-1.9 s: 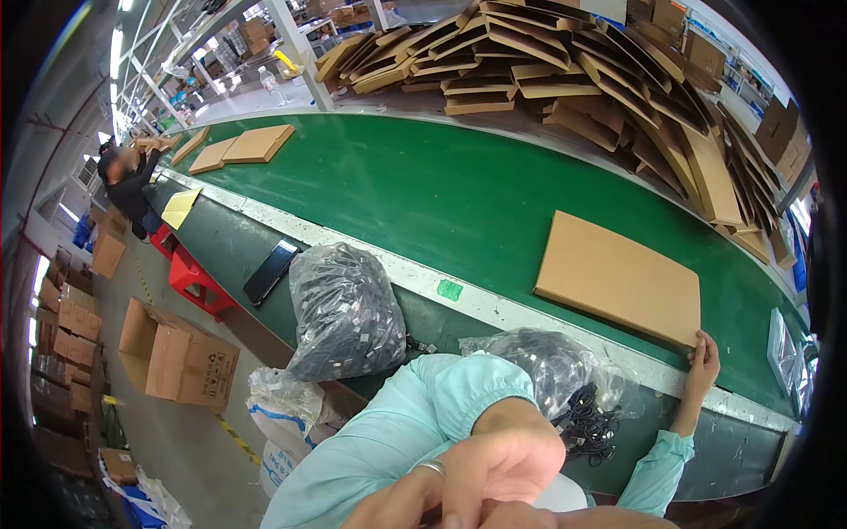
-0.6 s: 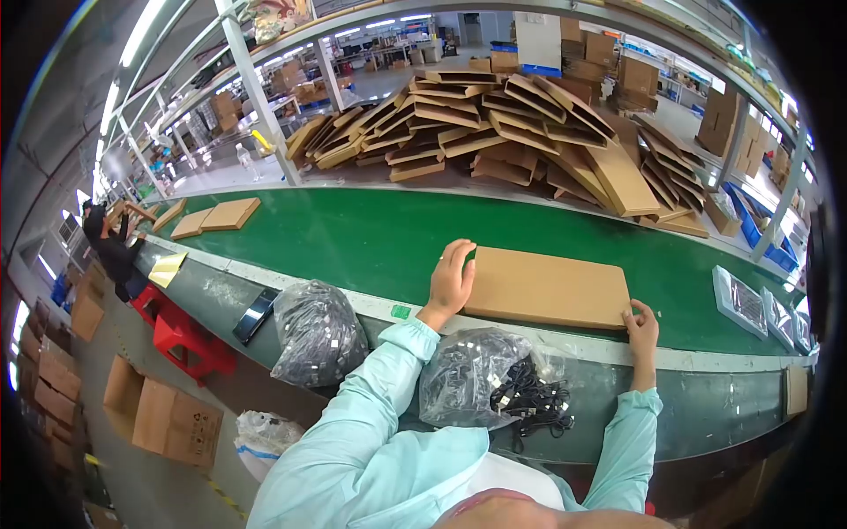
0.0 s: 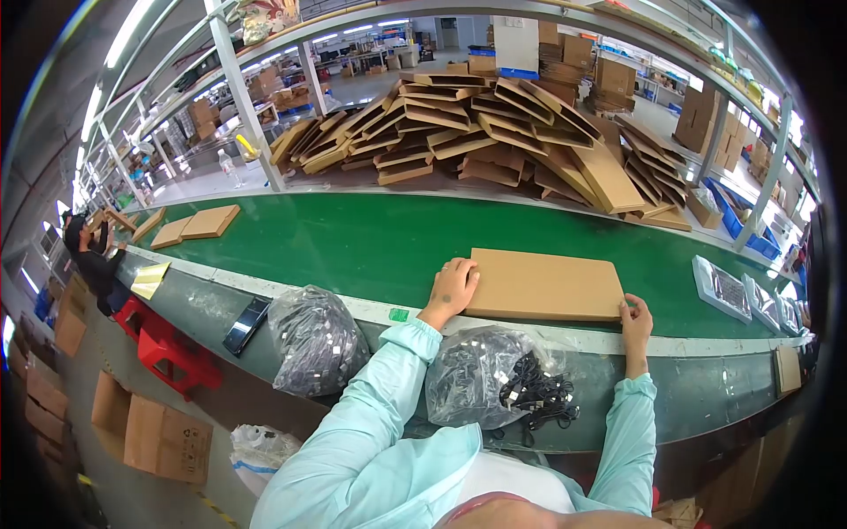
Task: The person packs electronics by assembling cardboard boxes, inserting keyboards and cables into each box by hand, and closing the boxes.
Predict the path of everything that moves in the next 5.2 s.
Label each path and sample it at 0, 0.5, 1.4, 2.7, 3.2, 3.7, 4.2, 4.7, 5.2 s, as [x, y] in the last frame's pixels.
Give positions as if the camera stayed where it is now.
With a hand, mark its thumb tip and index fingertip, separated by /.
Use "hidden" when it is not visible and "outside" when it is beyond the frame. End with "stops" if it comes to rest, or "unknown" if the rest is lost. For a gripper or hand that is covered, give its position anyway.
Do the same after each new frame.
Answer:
flat brown cardboard box: [545, 286] [542, 284] [557, 286] [480, 273] [472, 270] [460, 269] [465, 271] [477, 270] [535, 264]
wrapped keyboard in white tray: [723, 288] [723, 288] [723, 288] [723, 288] [684, 275] [599, 262] [596, 258] [602, 266] [585, 249]
left hand: [476, 275]/[472, 265] [478, 274]/[474, 264] [481, 272]/[481, 260] [560, 280]/[544, 279] [536, 264]/[534, 275] [526, 263]/[524, 273] [533, 265]/[529, 276] [547, 258]/[545, 271] [560, 223]/[560, 231]
right hand: [623, 302]/[627, 297] [628, 299]/[630, 294] [628, 302]/[638, 293] [627, 298]/[632, 283] [662, 290]/[657, 281] [565, 307]/[552, 293] [559, 306]/[550, 290] [599, 267]/[599, 257] [588, 240]/[566, 246]

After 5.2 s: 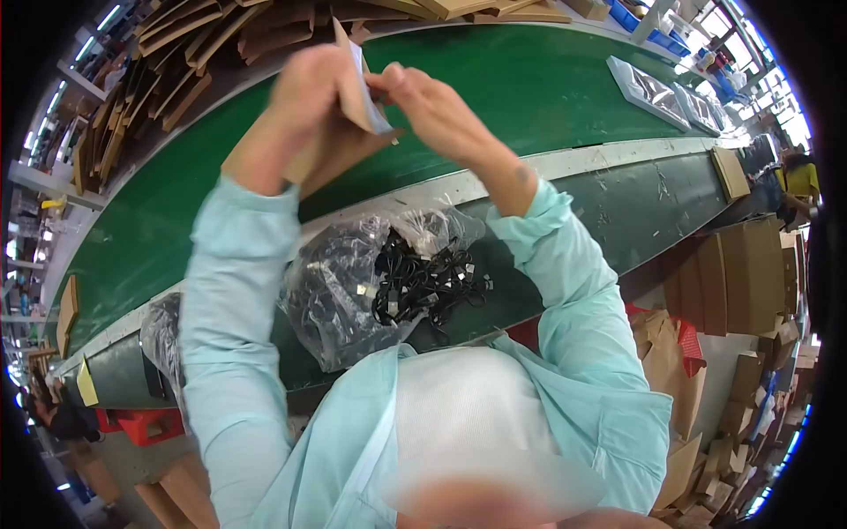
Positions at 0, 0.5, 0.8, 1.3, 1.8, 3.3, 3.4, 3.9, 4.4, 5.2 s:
flat brown cardboard box: [333, 135] [213, 139] [226, 169] [246, 153] [255, 148] [221, 154] [220, 156] [225, 150] [222, 161] [211, 170]
wrapped keyboard in white tray: [371, 95] [101, 128] [88, 182] [117, 110] [146, 93] [38, 137] hidden [49, 130] [32, 155] hidden
coiled black USB cable: hidden [473, 269] [475, 285] [496, 276] [520, 198] hidden hidden hidden hidden hidden
left hand: [345, 62]/[354, 72] [101, 65]/[111, 49] [160, 76]/[132, 46] [175, 51]/[190, 14] [181, 47]/[197, 9] [119, 114]/[103, 94] [145, 124]/[119, 104] [166, 122]/[137, 116] [121, 139]/[68, 134] [92, 129]/[100, 120]
right hand: [394, 69]/[373, 87] [484, 282]/[480, 261] [469, 302]/[473, 280] [507, 274]/[506, 258] [524, 192]/[526, 191] [305, 67]/outside [297, 69]/outside [339, 89]/[282, 15] [328, 82]/outside [303, 13]/outside

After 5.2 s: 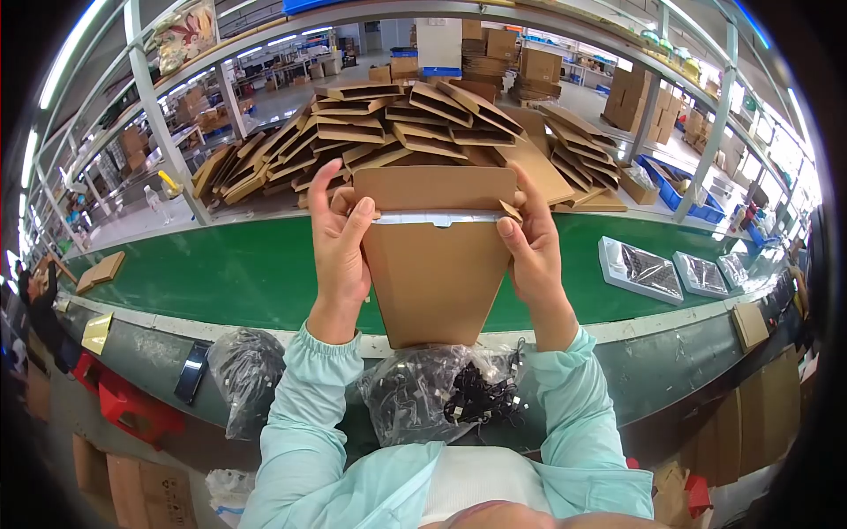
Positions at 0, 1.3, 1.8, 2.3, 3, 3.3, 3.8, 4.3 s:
flat brown cardboard box: [434, 268] [436, 272] [436, 279] [439, 276] [435, 285] [441, 287] [443, 286] [434, 282]
left hand: [365, 193]/[370, 192] [396, 211]/[403, 195] [392, 227]/[401, 207] [401, 246]/[404, 205] [400, 244]/[351, 164] [393, 248]/[364, 187] [382, 253]/[383, 207] [380, 251]/[375, 201]
right hand: [503, 216]/[506, 198] [493, 207]/[475, 196] [497, 226]/[481, 208] [484, 255]/[478, 212] [436, 267]/[390, 207] [413, 272]/[345, 223] [422, 261]/[351, 227] [433, 249]/[379, 200]

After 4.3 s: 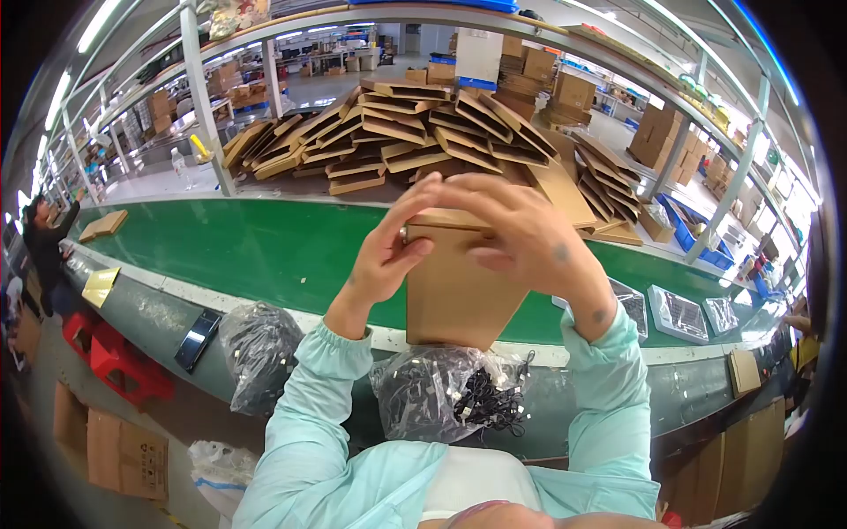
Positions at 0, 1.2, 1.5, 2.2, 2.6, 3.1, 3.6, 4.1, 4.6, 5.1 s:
flat brown cardboard box: [461, 284] [325, 257] stops
flat brown cardboard box: [562, 192] [562, 192] [562, 192] [625, 225] [573, 278] [446, 215] [420, 258] [442, 274] [443, 281] [502, 252]
wrapped keyboard in white tray: [626, 307] [626, 307] [626, 307] [626, 307] [595, 301] [567, 295] [571, 301] [566, 303] [552, 300] [544, 251]
left hand: [432, 243]/[435, 195] [424, 242]/[426, 231] [471, 263]/[474, 256] [448, 265]/[455, 246] [448, 245]/[500, 250] [414, 265]/[411, 261] [485, 264]/[472, 275] [504, 276]/[497, 292] [503, 270]/[497, 289] [525, 213]/[514, 224]
right hand: [484, 249]/[448, 194] [531, 278]/[531, 263] [571, 262]/[583, 233] [666, 266]/[673, 255] [688, 247]/[673, 242] [525, 310]/[522, 287] [530, 324]/[532, 309] [524, 331]/[527, 313] [580, 298]/[592, 295] [569, 259]/[552, 247]

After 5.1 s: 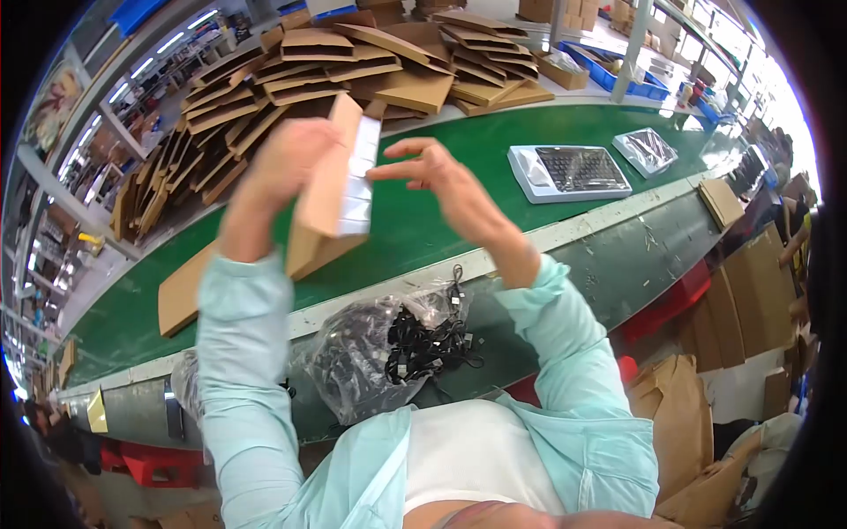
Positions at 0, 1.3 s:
wrapped keyboard in white tray: [359, 176] [298, 134]
coiled black USB cable: [455, 284] [473, 236]
left hand: [338, 135]/[337, 152] [308, 103]/[301, 89]
right hand: [412, 163]/[393, 155] [483, 239]/[475, 227]

